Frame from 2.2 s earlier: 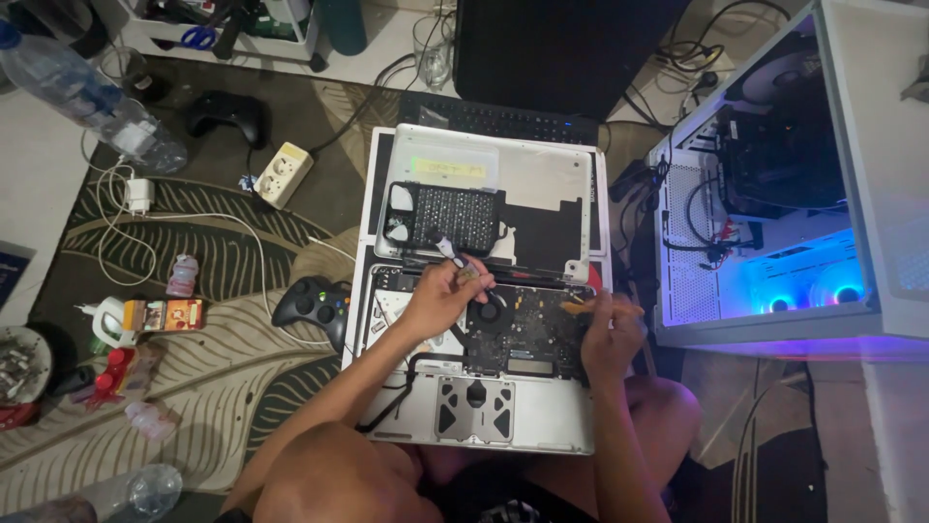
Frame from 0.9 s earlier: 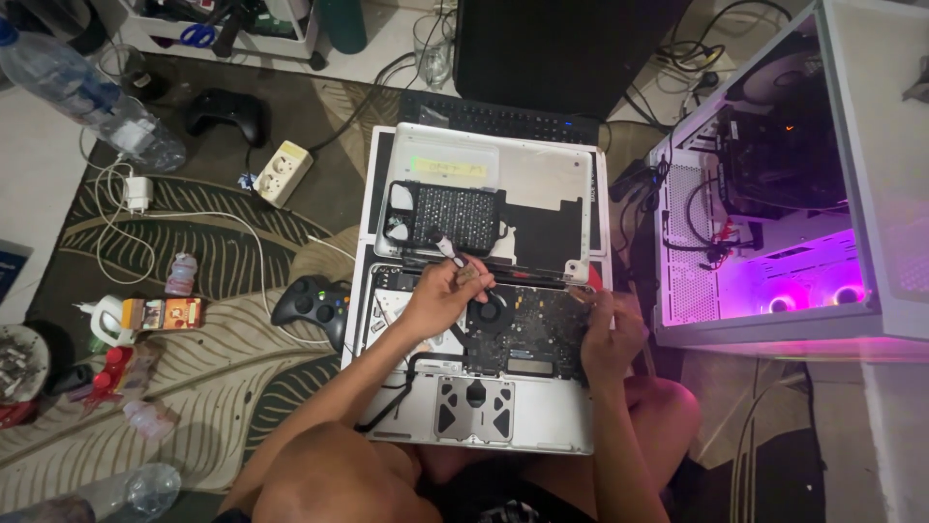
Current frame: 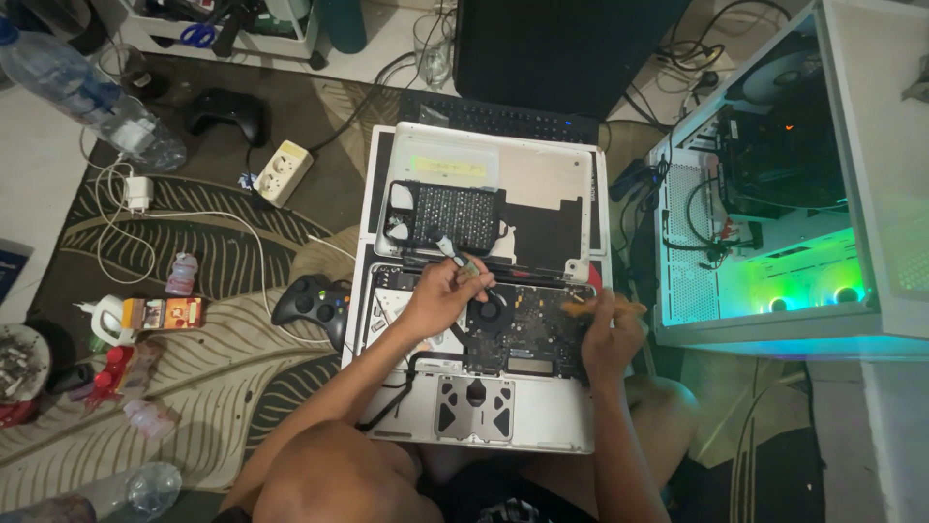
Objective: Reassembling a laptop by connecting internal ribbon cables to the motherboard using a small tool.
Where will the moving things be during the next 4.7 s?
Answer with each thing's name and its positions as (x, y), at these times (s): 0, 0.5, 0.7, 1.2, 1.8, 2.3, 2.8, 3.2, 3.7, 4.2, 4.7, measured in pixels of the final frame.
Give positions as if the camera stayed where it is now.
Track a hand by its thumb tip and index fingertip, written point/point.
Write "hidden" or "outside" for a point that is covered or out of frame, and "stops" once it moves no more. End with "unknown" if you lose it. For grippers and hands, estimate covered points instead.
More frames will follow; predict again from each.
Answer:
small wooden-handled brush: (598, 307) (598, 306) (600, 306) (599, 307) (599, 318) (598, 332) (594, 344) (593, 361) (598, 380) (609, 381) (608, 380)
right hand: (608, 294)/(589, 310) (612, 291)/(589, 306) (610, 293)/(588, 310) (609, 294)/(589, 315) (611, 298)/(591, 316) (609, 328)/(586, 339) (603, 337)/(580, 353) (599, 357)/(584, 363) (602, 375)/(584, 381) (606, 378)/(588, 385) (617, 370)/(591, 372)

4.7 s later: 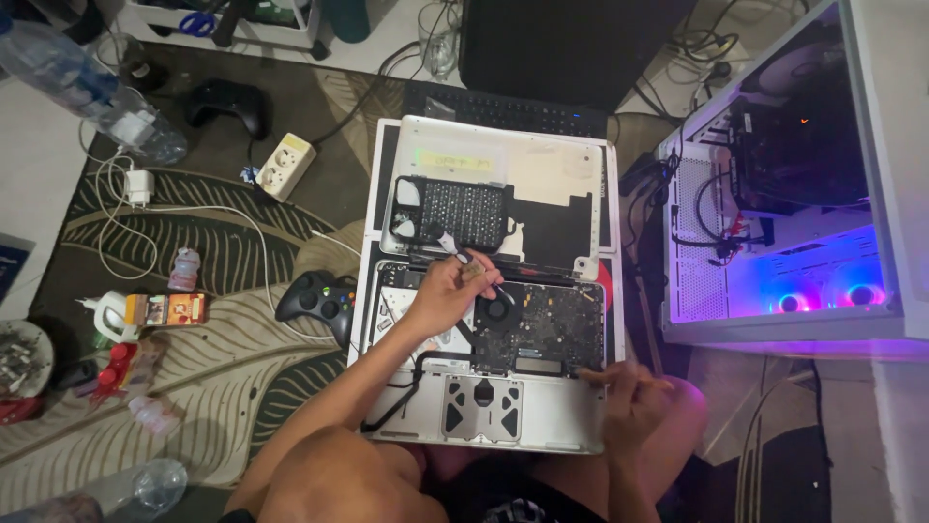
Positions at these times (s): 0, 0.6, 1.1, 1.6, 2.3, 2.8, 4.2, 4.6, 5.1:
small wooden-handled brush: (618, 378) (614, 375) (605, 360) (607, 345) (601, 358) (602, 345) (602, 348) (604, 353) (604, 355)
right hand: (628, 368)/(601, 370) (621, 361)/(596, 365) (609, 356)/(608, 358) (610, 345)/(595, 346) (601, 349)/(578, 355) (606, 345)/(595, 354) (610, 344)/(585, 352) (609, 344)/(589, 355) (613, 342)/(594, 347)

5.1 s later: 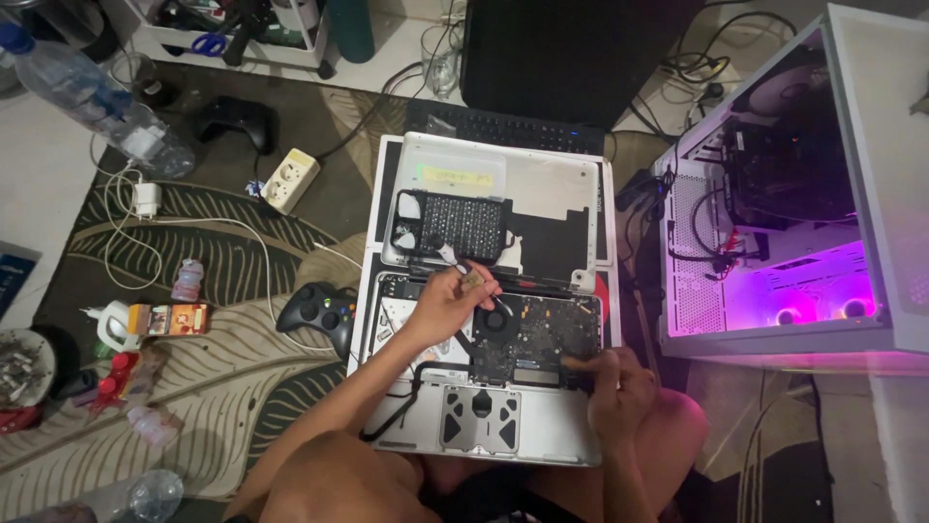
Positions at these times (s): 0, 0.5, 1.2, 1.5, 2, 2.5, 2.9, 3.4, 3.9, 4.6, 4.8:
right hand: (607, 355)/(590, 359) (609, 357)/(585, 364) (601, 359)/(580, 373) (602, 359)/(583, 371) (599, 358)/(576, 364) (600, 360)/(573, 374) (599, 356)/(578, 369) stops

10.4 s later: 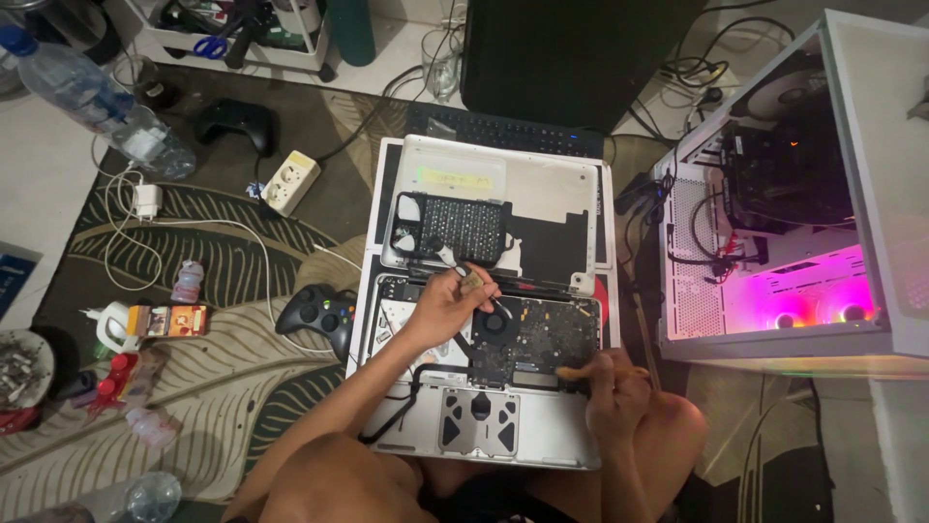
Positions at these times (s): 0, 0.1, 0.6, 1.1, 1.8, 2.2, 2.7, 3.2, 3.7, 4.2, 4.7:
right hand: (601, 360)/(577, 372) (601, 359)/(579, 372) (602, 358)/(582, 370) (603, 357)/(580, 367) (602, 359)/(577, 372) (605, 358)/(581, 364) (603, 356)/(586, 362) (612, 377)/(589, 384) (617, 377)/(595, 389) (606, 360)/(586, 374) (608, 359)/(583, 371)

